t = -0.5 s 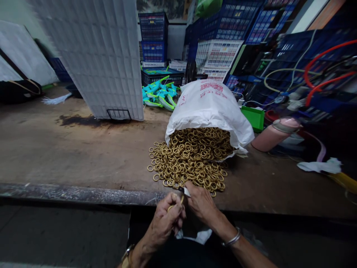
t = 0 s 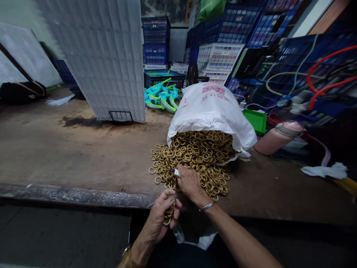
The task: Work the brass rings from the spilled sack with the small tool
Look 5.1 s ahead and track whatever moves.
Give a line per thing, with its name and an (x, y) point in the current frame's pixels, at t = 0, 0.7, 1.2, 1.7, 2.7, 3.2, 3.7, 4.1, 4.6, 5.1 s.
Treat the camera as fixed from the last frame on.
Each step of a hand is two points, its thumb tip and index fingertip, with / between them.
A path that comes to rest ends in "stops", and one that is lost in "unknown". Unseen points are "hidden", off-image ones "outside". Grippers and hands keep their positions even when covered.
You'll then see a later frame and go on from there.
small white-handled tool with black tip: (175, 172) (180, 185) (188, 186) (189, 188) (191, 195) (178, 185) (190, 183) (207, 203) (211, 208) (210, 203)
small bunch of brass rings: (168, 214) (170, 192) (176, 192) (177, 193) (186, 226) hidden hidden hidden hidden hidden
left hand: (174, 197)/(174, 194) (174, 188)/(174, 188) (179, 191)/(180, 196) (180, 191)/(179, 198) (192, 219)/(190, 227) (193, 209)/(196, 210) (198, 217)/(202, 224) (189, 203)/(187, 198) (200, 211)/(200, 217) (203, 209)/(200, 216)
right hand: (181, 174)/(178, 172) (183, 187)/(180, 184) (180, 184)/(182, 195) (180, 187)/(184, 195) (198, 200)/(192, 196) (184, 188)/(182, 185) (190, 184)/(187, 184) (194, 202)/(192, 208) (202, 203)/(201, 212) (200, 199)/(201, 210)

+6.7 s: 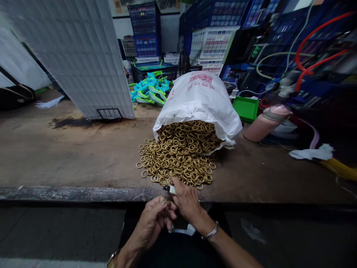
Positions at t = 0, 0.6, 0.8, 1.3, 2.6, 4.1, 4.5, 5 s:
small white-handled tool with black tip: (171, 189) (183, 180) (184, 183) (179, 189) (171, 193) (169, 196) stops
small bunch of brass rings: (166, 201) (160, 201) (169, 185) (166, 189) hidden hidden hidden (165, 191)
left hand: (168, 199)/(171, 207) (164, 188)/(165, 190) (169, 186)/(171, 189) (171, 193)/(173, 196) (169, 192)/(167, 200) (166, 194)/(164, 198) stops
right hand: (178, 193)/(172, 185) (175, 177)/(175, 180) (173, 181)/(172, 187) (169, 185)/(171, 193) (176, 194)/(172, 190) (177, 198)/(170, 194) stops

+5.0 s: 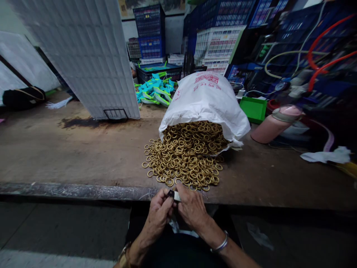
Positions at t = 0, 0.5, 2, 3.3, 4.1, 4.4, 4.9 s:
small white-handled tool with black tip: (175, 196) (175, 199) (178, 181) (181, 185) (181, 182) (183, 181) (176, 192)
small bunch of brass rings: (171, 191) (171, 193) (160, 210) (170, 186) stops
left hand: (174, 195)/(172, 200) (173, 197)/(171, 203) (166, 193)/(167, 195) (174, 188)/(174, 195) (169, 187)/(172, 195) (169, 187)/(170, 196) (170, 189)/(168, 195)
right hand: (182, 198)/(176, 194) (181, 203)/(175, 196) (183, 183)/(181, 179) (173, 183)/(175, 191) (172, 181)/(174, 189) (173, 181)/(174, 190) (180, 196)/(172, 191)

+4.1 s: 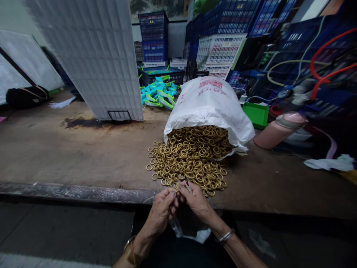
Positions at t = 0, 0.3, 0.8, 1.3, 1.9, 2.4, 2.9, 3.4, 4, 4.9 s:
small white-handled tool with black tip: (187, 186) (189, 185) (181, 197) (182, 192) (172, 187) (182, 184) stops
small bunch of brass rings: (176, 193) (176, 193) (176, 192) (176, 199) (156, 208) (159, 206) (172, 193) stops
left hand: (176, 190)/(178, 199) (176, 191)/(177, 201) (177, 193)/(175, 199) (177, 199)/(175, 208) (158, 193)/(160, 191) (163, 190)/(163, 190) (173, 192)/(175, 194) (174, 192)/(175, 196) (173, 191)/(173, 199) (172, 190)/(172, 201)
right hand: (178, 184)/(180, 193) (179, 185)/(180, 194) (186, 200)/(177, 194) (189, 198)/(181, 192) (178, 191)/(174, 186) (176, 184)/(177, 189) (174, 189)/(181, 195) (175, 185)/(178, 194) stops

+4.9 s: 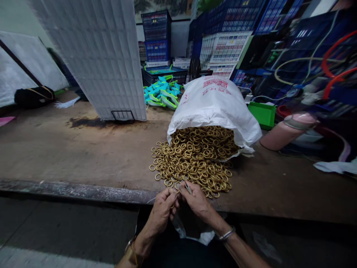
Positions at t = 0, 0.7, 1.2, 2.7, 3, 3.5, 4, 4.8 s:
small white-handled tool with black tip: (187, 188) (181, 196) (182, 192) (183, 193) (183, 193) (184, 189) (184, 189) (179, 188)
small bunch of brass rings: (177, 193) (175, 194) (175, 198) (168, 207) (168, 207) (169, 204) (172, 199) (162, 211)
left hand: (176, 192)/(176, 202) (176, 193)/(175, 198) (177, 198)/(176, 206) (172, 193)/(174, 199) (172, 193)/(172, 201) (172, 193)/(175, 197) (173, 194)/(172, 200) (170, 199)/(169, 196)
right hand: (180, 186)/(182, 194) (186, 200)/(178, 197) (187, 196)/(181, 192) (175, 189)/(178, 198) (175, 189)/(178, 199) (175, 187)/(176, 198) (175, 189)/(179, 199) (182, 190)/(179, 185)

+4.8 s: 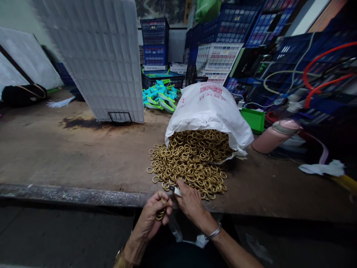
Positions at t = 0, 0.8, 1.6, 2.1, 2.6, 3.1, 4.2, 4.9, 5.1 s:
small white-handled tool with black tip: (176, 191) (187, 180) (189, 181) (189, 181) (180, 189) (176, 178) (181, 177) (183, 183) (178, 187)
small bunch of brass rings: (161, 214) (175, 188) (178, 190) (178, 188) (174, 188) (164, 205) (169, 184) (172, 185) (172, 187)
left hand: (168, 201)/(167, 198) (176, 193)/(178, 186) (179, 188)/(181, 191) (178, 186)/(178, 193) (176, 186)/(174, 191) (168, 188)/(172, 197) (167, 180)/(168, 187) (172, 183)/(172, 190) (174, 183)/(172, 189)
right hand: (179, 193)/(176, 187) (178, 184)/(181, 184) (178, 182)/(181, 188) (180, 179)/(181, 188) (185, 194)/(178, 191) (184, 182)/(178, 179) (171, 177)/(174, 180) (178, 181)/(180, 188) (182, 191)/(176, 189)

